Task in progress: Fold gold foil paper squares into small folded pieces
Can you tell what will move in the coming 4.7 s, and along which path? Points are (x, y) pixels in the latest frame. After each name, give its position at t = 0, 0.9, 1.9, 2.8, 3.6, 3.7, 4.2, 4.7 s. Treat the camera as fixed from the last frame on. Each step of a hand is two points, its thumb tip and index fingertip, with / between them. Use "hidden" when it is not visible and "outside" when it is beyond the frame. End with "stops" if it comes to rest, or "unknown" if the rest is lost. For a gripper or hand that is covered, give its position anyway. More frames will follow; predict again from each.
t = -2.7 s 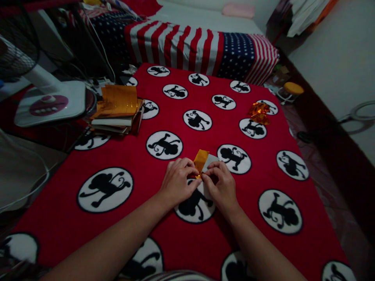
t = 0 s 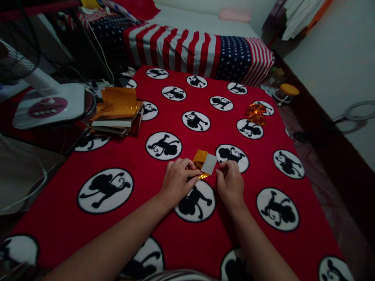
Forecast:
folded gold foil paper with white backing: (204, 163) (204, 164) (205, 163) (205, 168) (188, 171) stops
left hand: (199, 177)/(202, 175) (195, 174)/(203, 173) (197, 175)/(203, 174) (198, 178)/(197, 163) (180, 155)/(181, 152) (180, 154)/(182, 153) (186, 154)/(187, 154) (179, 165)/(189, 168)
right hand: (216, 170)/(219, 169) (209, 188)/(203, 181) (203, 191)/(197, 180) (201, 154)/(204, 156) (199, 170)/(200, 176) (198, 171)/(199, 177) (198, 174)/(199, 181) (203, 177)/(201, 176)

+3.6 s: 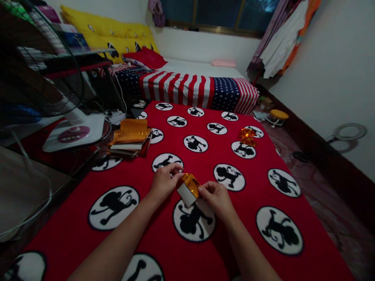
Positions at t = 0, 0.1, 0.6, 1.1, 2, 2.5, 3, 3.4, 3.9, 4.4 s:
left hand: (182, 173)/(183, 171) (182, 172)/(183, 172) (187, 173)/(188, 173) (181, 183)/(189, 186) (179, 195)/(187, 193) (170, 189)/(175, 197) (180, 198)/(186, 194) (181, 190)/(189, 180) (184, 214)/(185, 204) (183, 202)/(181, 205)
right hand: (199, 188)/(200, 194) (198, 188)/(199, 195) (198, 193)/(200, 199) (203, 195)/(201, 193) (204, 191)/(194, 188) (193, 194)/(188, 195) (192, 203)/(187, 203) (195, 202)/(189, 203) (192, 204)/(188, 204) (190, 198)/(190, 200)

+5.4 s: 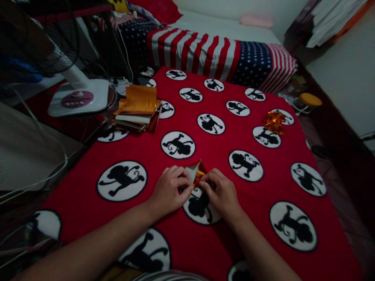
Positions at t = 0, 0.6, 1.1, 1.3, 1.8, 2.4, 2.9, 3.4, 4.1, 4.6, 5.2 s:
left hand: (192, 186)/(191, 189) (193, 184)/(190, 188) (192, 184)/(188, 188) (191, 184)/(188, 188) (191, 181)/(193, 183) (194, 184)/(194, 184) (194, 184)/(196, 183) stops
right hand: (201, 182)/(202, 184) (200, 179)/(202, 182) (200, 179)/(201, 182) (200, 179)/(201, 182) (199, 179)/(201, 182) (200, 180)/(201, 182) (200, 179)/(202, 181) (203, 184)/(204, 182) (207, 183)/(205, 184) (207, 182)/(206, 184) (208, 182)/(209, 179)

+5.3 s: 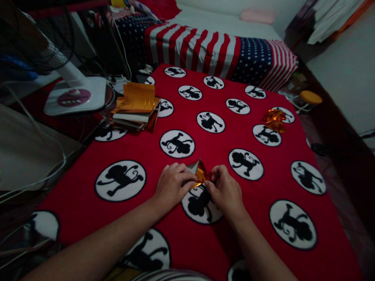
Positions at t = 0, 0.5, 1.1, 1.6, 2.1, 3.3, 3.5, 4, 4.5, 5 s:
folded gold foil paper with white backing: (199, 173) (198, 174) (199, 173) (198, 173) (195, 174) (205, 173) stops
left hand: (195, 182)/(196, 181) (195, 181)/(200, 169) (196, 182)/(201, 174) (195, 178)/(201, 177) (187, 172)/(199, 175) (198, 183)/(201, 179) (199, 183)/(202, 180) (200, 184)/(202, 181) (200, 184)/(202, 182) (200, 189)/(206, 182)
right hand: (208, 181)/(210, 171) (207, 181)/(201, 169) (209, 184)/(207, 177) (195, 191)/(191, 189) (194, 188)/(192, 187) (214, 186)/(211, 182) (215, 189)/(209, 184) (213, 187)/(208, 182) (215, 191)/(211, 184) (214, 190)/(209, 185)

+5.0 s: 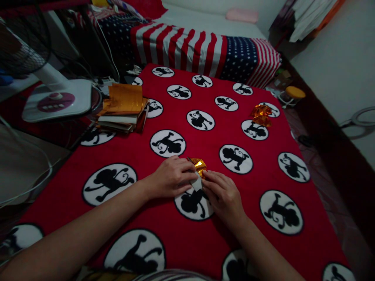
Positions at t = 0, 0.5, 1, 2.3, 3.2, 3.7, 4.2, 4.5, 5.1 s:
left hand: (192, 186)/(198, 179) (194, 181)/(196, 178) (196, 182)/(196, 180) (199, 181)/(200, 180) (198, 177)/(194, 180) stops
right hand: (206, 187)/(201, 182) (204, 188)/(200, 181) (203, 182)/(202, 182) stops

